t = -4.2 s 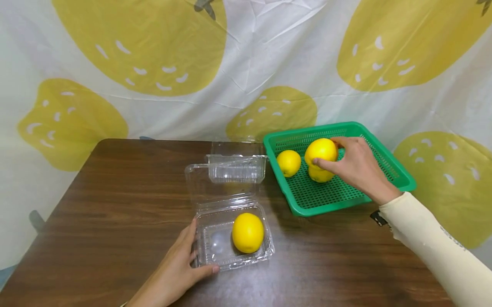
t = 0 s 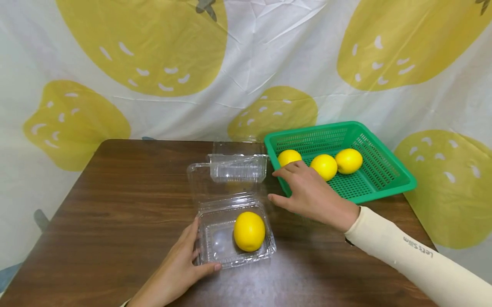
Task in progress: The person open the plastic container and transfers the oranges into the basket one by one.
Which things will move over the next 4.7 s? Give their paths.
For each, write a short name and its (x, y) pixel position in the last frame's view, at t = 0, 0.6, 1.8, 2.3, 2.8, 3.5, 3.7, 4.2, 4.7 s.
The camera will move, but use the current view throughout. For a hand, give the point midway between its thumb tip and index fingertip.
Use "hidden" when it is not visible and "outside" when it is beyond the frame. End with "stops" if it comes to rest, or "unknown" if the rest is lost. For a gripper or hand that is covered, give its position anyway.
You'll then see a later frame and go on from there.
right hand: (273, 184) (265, 197) (251, 225) stops

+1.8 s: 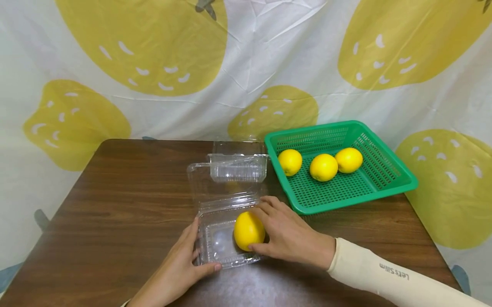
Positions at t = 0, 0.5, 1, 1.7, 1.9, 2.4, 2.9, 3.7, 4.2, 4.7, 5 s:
yellow-orange citrus fruit: (250, 231) (249, 230) (248, 230) (248, 230) (247, 231) (247, 230) (248, 231) (247, 231) (248, 229) (250, 224) (252, 217)
right hand: (251, 225) (251, 226) (249, 226) (249, 226) (249, 227) (249, 227) (248, 227) (248, 227) (249, 227) (251, 221) (253, 215)

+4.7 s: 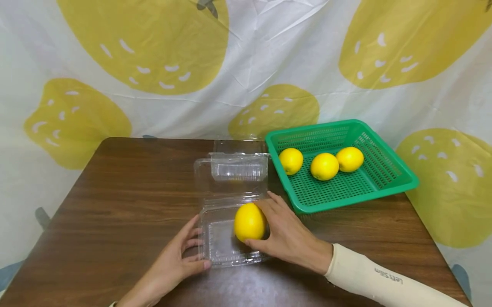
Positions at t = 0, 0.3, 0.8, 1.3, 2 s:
yellow-orange citrus fruit: (251, 223) (253, 216) (270, 195) (293, 173) (312, 174)
right hand: (252, 220) (254, 214) (272, 192) (292, 171) (309, 173)

